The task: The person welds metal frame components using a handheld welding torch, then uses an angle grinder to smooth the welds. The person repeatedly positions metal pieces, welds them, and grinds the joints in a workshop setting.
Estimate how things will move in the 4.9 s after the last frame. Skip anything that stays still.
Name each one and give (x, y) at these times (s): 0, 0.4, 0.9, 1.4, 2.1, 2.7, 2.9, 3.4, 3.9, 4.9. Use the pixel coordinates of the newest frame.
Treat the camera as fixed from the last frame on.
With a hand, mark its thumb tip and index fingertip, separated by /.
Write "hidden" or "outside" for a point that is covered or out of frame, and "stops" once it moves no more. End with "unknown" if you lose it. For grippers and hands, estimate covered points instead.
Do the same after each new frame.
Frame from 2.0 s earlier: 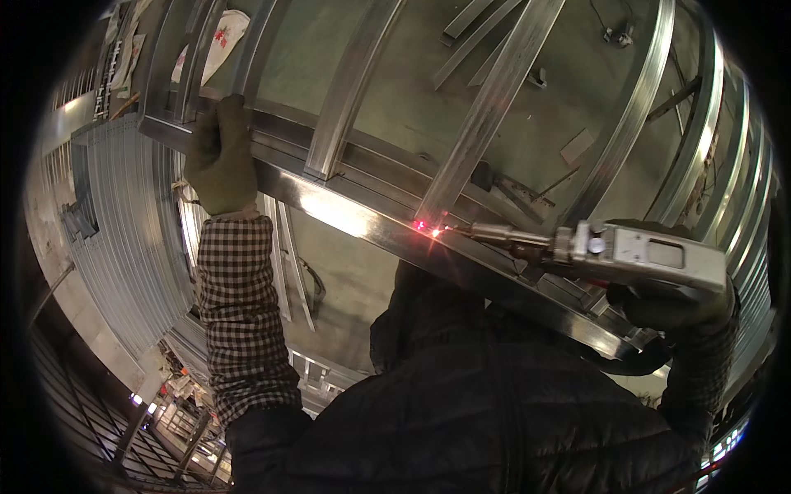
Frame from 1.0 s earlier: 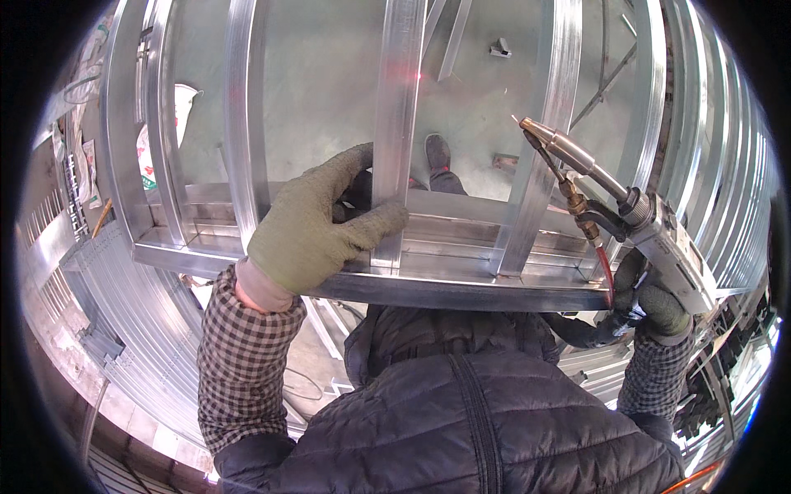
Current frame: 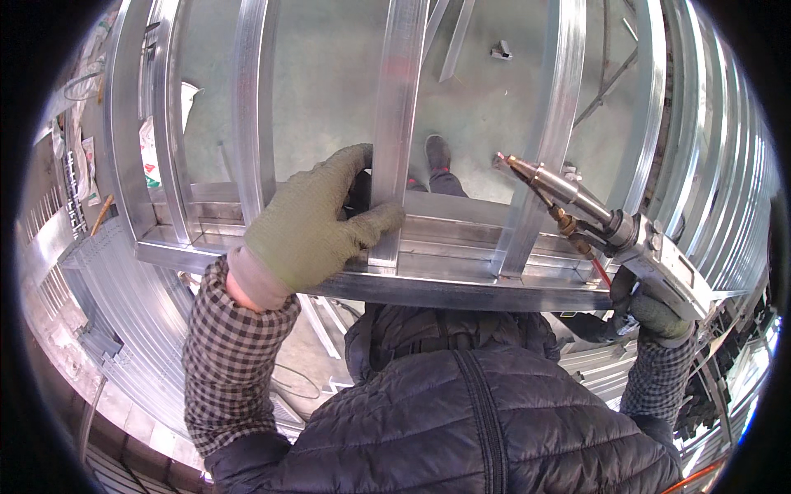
handheld laser welding torch: (637, 243) (605, 278) (529, 265) (529, 261) (542, 249) (555, 241) (551, 243) (554, 245) (554, 250) (596, 244)
square steel tube slat: (398, 105) (403, 73) (429, 58) (426, 59) (428, 58) (423, 57) (422, 57) (389, 75) stops
left hand: (394, 210)/(369, 155) (387, 204)/(353, 167) (394, 202)/(368, 171) (385, 188)/(371, 181) (390, 179)/(368, 186) (383, 191)/(380, 175) (387, 185)/(386, 168) (296, 187)/(293, 163) (190, 240)/(197, 237) (261, 192)/(245, 153)
right hand: (622, 310)/(617, 272) (625, 329)/(611, 260) (583, 313)/(535, 260) (586, 307)/(542, 266) (602, 295)/(565, 273) (607, 285)/(577, 275) (609, 287)/(583, 281) (608, 287)/(587, 278) (615, 299)/(584, 263) (589, 324)/(589, 287)

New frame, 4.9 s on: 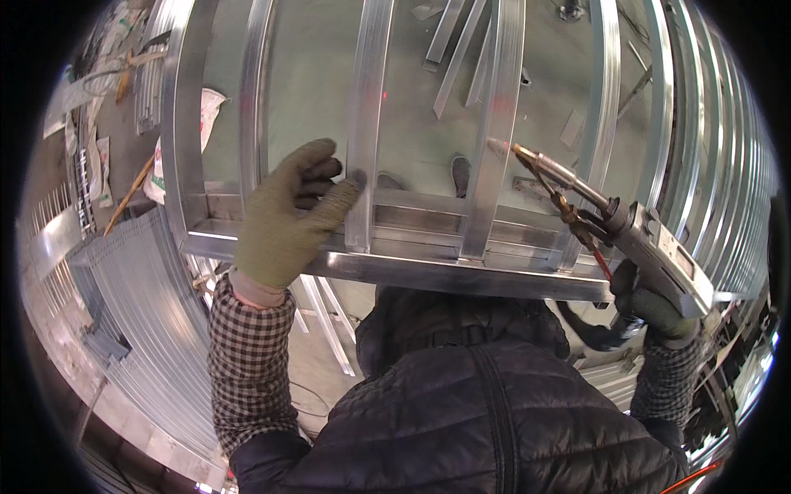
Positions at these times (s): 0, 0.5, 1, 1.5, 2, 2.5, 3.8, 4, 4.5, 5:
handheld laser welding torch: (637, 237) (605, 250) (595, 252) (576, 244) (590, 247) (624, 185) (652, 193) stops
square steel tube slat: (367, 105) (369, 105) (371, 66) outside outside outside (383, 26) outside (365, 166) (380, 71)
left hand: (350, 185)/(324, 147) (399, 212)/(361, 173) (386, 209)/(341, 168) (379, 215)/(326, 180) (370, 212)/(319, 171) (393, 209)/(354, 162) (373, 216)/(380, 181) (369, 221)/(374, 183) (370, 215)/(374, 175) (367, 215)/(370, 181)
right hand: (630, 307)/(627, 278) (571, 316)/(578, 279) (568, 317)/(572, 283) (562, 293)/(555, 249) (569, 292)/(579, 242) (602, 202)/(608, 185) (346, 55)/(379, 27) (309, 117)/(318, 86) (293, 33)/outside (441, 55)/(414, 66)

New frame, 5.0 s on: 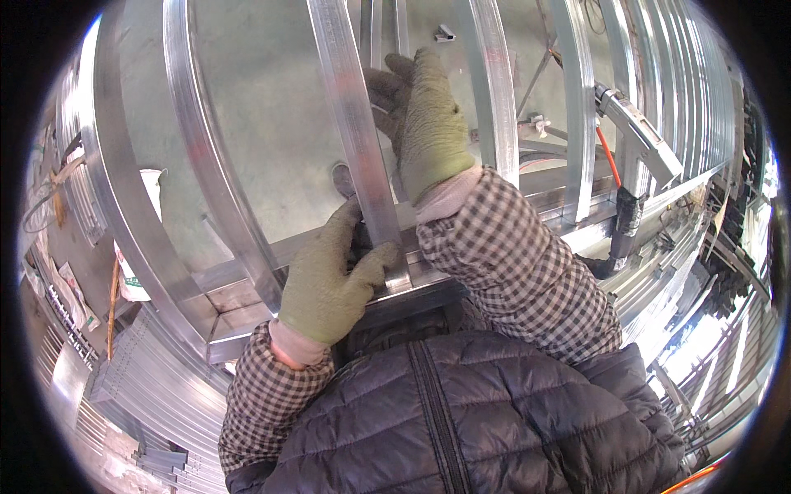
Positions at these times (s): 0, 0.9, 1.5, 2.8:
square steel tube slat: (349, 99) (336, 100) (357, 105) (328, 83)
left hand: (386, 250)/(368, 210) (386, 250)/(368, 212) (394, 246)/(365, 203) (385, 238)/(344, 195)
right hand: (398, 55)/(363, 72) (653, 220)/(621, 184) (418, 91)/(378, 106) (610, 155)/(609, 139)

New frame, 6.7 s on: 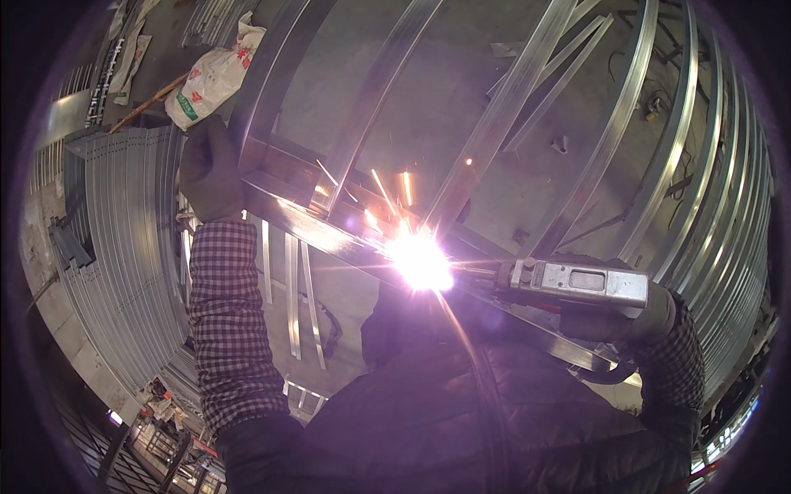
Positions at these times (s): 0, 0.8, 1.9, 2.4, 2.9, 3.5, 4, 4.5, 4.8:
handheld laser welding torch: (556, 280) (591, 279) (589, 296) (588, 296) (580, 304) (497, 245) (481, 242) (470, 228) (467, 227)
square steel tube slat: (377, 86) (377, 86) (405, 81) (393, 85) (394, 82) stops
left hand: (220, 122)/(220, 113) (216, 124)/(218, 119) (374, 196)/(352, 146) (362, 195)/(337, 151) (370, 182)/(352, 149) (366, 175)/(330, 156) (367, 174)/(332, 151) (366, 170)/(336, 159) (358, 161)/(334, 153)
right hand: (568, 329)/(555, 291) (597, 330)/(591, 282) (563, 328)/(568, 318) (568, 324)/(573, 303) (577, 331)/(573, 289) (510, 298)/(485, 244) (471, 295)/(461, 253) (473, 288)/(466, 257) (469, 286)/(461, 255)

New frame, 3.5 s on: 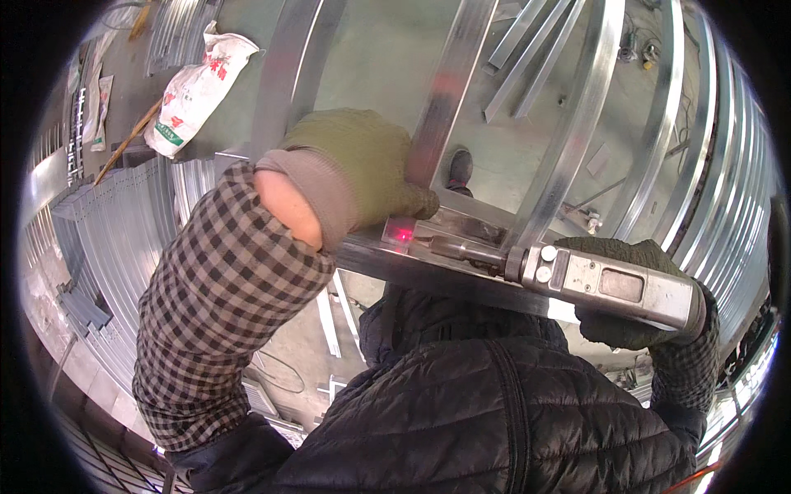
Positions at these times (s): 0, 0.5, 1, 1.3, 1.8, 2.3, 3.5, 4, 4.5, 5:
handheld laser welding torch: (581, 275) (560, 268) (555, 261) (554, 262) (555, 262) (559, 261) (565, 259) (567, 261) (596, 252) (613, 273)
square steel tube slat: (447, 86) (450, 88) (449, 87) (450, 85) (452, 80) (454, 81) (452, 82) (449, 84) (716, 157) (716, 157)
left hand: (425, 206)/(370, 184) (426, 205)/(372, 177) (428, 203)/(380, 188) (411, 190)/(373, 179) (399, 199)/(379, 181) (423, 205)/(381, 189) (413, 199)/(366, 204) (387, 198)/(355, 197) (266, 265)/(267, 261) (430, 295)/(421, 278)
right hand: (596, 328)/(570, 276) (558, 326)/(539, 279) (563, 323)/(556, 296) (560, 324)/(552, 295) (563, 324)/(551, 293) (562, 329)/(551, 296) (579, 328)/(565, 291) (584, 328)/(567, 290) (610, 321)/(596, 273) (608, 326)/(605, 286)

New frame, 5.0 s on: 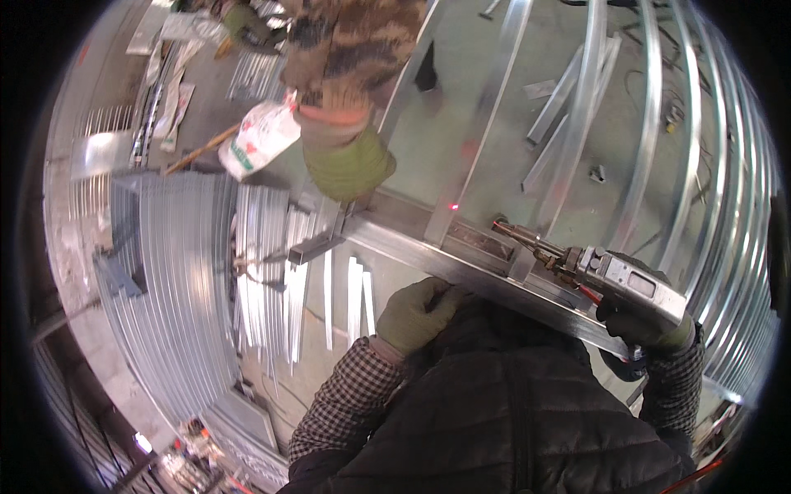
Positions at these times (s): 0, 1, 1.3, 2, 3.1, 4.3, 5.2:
handheld laser welding torch: (608, 274) (606, 382) (597, 368) (527, 458) outside (620, 451) (501, 178)
left hand: (456, 296)/(451, 287) (510, 330)/(506, 322) (476, 346)/(471, 336) (464, 369)/(467, 359) (441, 386)/(444, 375) (374, 294)/(378, 283) (281, 263)/(289, 262)
right hand: (609, 324)/(602, 287) (581, 392)/(609, 370) (574, 390)/(599, 358) (509, 456)/(540, 450) outside (611, 435)/(631, 425) (476, 205)/(497, 200)

